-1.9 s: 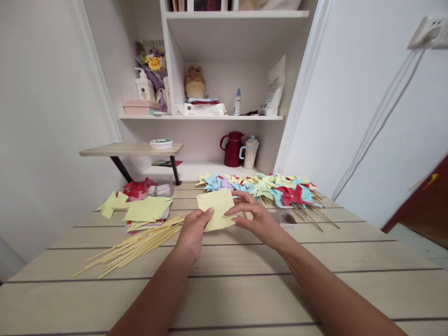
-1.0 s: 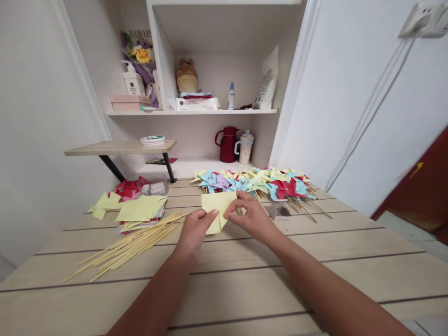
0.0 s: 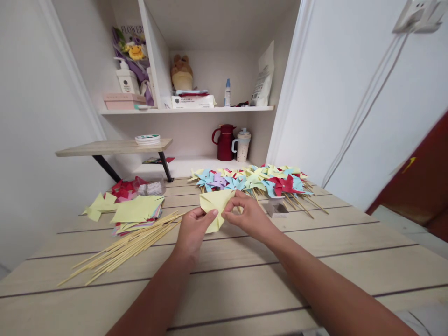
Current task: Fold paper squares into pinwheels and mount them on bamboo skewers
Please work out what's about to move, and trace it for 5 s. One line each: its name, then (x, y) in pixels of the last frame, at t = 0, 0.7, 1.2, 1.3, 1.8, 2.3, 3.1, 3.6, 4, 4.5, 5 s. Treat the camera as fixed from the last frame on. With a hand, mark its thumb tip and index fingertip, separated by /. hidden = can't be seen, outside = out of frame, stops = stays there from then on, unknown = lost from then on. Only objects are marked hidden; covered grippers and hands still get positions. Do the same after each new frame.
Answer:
yellow paper pinwheel: (216, 208) (222, 209) (224, 208) (226, 203) (224, 201) (223, 201) (199, 200) (204, 200) (206, 197) (207, 203) (212, 209)
left hand: (221, 211)/(219, 206) (220, 214)/(220, 221) (217, 208)/(215, 206) (204, 199)/(200, 190) (222, 208)/(220, 202) (220, 207)/(217, 201) (197, 200)/(195, 202) (203, 201)/(203, 205) (204, 202)/(204, 205) (205, 202)/(204, 203) (212, 209)/(206, 213)
right hand: (225, 213)/(228, 217) (223, 214)/(223, 202) (226, 211)/(224, 208) (226, 207)/(225, 205) (224, 203)/(222, 198) (222, 206)/(220, 201) (219, 216)/(210, 206) (209, 221)/(208, 215) (214, 212)/(215, 216) (229, 202)/(217, 203) (227, 210)/(218, 209)

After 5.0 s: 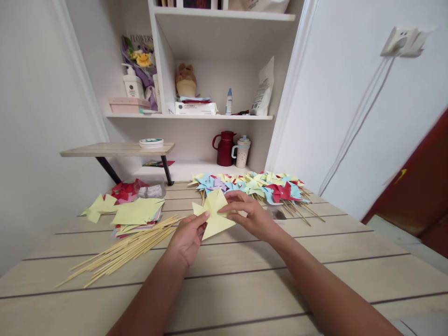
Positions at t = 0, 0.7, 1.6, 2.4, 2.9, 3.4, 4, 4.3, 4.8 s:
yellow paper pinwheel: (214, 214) (216, 215) (216, 214) (220, 218) (223, 218) (221, 218) (225, 213) stops
left hand: (213, 214)/(207, 217) (219, 215)/(218, 217) (221, 217)/(220, 215) (218, 219)/(222, 223) (220, 219)/(222, 224) (220, 219)/(220, 226) (208, 203)/(202, 192) (224, 211)/(219, 202) (221, 209)/(220, 205)
right hand: (229, 215)/(219, 213) (222, 219)/(223, 222) (226, 218)/(228, 221) (225, 214)/(224, 199) (226, 221)/(222, 211) (226, 220)/(226, 221) (224, 215)/(224, 215) stops

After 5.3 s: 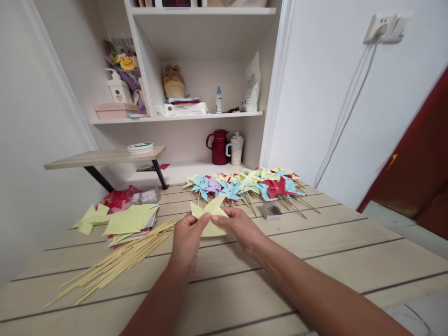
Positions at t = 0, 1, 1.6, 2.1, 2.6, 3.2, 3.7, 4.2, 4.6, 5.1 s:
right hand: (212, 215)/(212, 217) (216, 231)/(207, 225) (213, 230)/(214, 230) (215, 227)/(209, 227) (215, 223)/(213, 224) (214, 233)/(213, 231) (212, 224)/(215, 229) (213, 225)/(218, 230) (216, 222)/(220, 224) (218, 221)/(221, 224)

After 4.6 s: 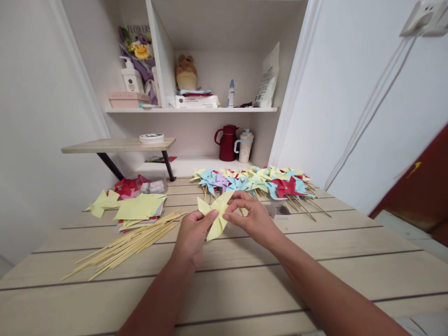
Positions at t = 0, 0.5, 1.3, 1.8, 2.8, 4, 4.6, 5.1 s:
yellow paper pinwheel: (217, 213) (218, 213) (214, 209) (218, 208) (219, 209) (224, 216) (205, 207) (191, 199)
left hand: (222, 210)/(220, 214) (224, 211)/(222, 213) (219, 207)/(217, 207) (222, 207)/(219, 206) (222, 208)/(218, 206) (221, 219)/(222, 220) (207, 211)/(204, 210) (196, 205)/(194, 203)
right hand: (225, 215)/(228, 218) (227, 214)/(230, 217) (220, 215)/(221, 195) (222, 213)/(219, 209) (222, 213)/(218, 211) (227, 219)/(226, 221) (254, 186)/(252, 190) (294, 171)/(287, 175)

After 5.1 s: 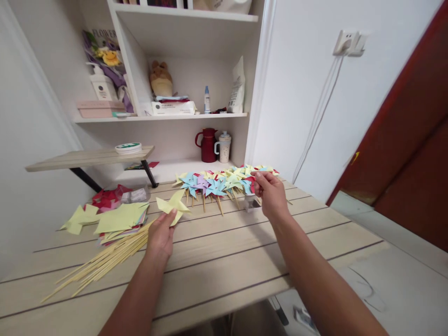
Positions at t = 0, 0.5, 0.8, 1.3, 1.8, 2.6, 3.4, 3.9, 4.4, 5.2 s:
yellow paper pinwheel: (173, 205) (179, 207) stops
small clear plastic pin box: (252, 203) (252, 203) (252, 203) (251, 207) (232, 214) (219, 219) (220, 219) (220, 219) (221, 218) (235, 208)
left hand: (178, 210)/(175, 209) (183, 212)/(180, 210) (185, 213)/(182, 210) stops
right hand: (256, 174)/(252, 176) (272, 216)/(268, 217) (264, 196)/(261, 190) (254, 204)/(257, 207) (241, 211)/(239, 211) (227, 215)/(227, 220) (228, 216)/(228, 220) (230, 217)/(228, 221) (231, 216)/(229, 220) (238, 204)/(244, 205)

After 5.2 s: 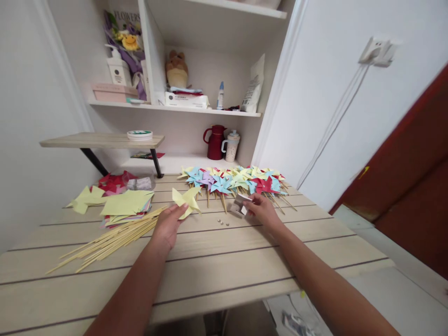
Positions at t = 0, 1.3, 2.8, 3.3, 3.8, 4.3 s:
yellow paper pinwheel: (187, 201) (167, 198) (205, 208) stops
small clear plastic pin box: (240, 206) (202, 199) (200, 194) stops
left hand: (192, 205)/(189, 203) (171, 202)/(168, 202) (206, 211)/(204, 208) (208, 212)/(205, 208) (207, 212)/(204, 212) (207, 213)/(205, 212)
right hand: (244, 202)/(249, 205) (206, 190)/(211, 195) (208, 215)/(209, 214) (209, 213)/(215, 216) stops

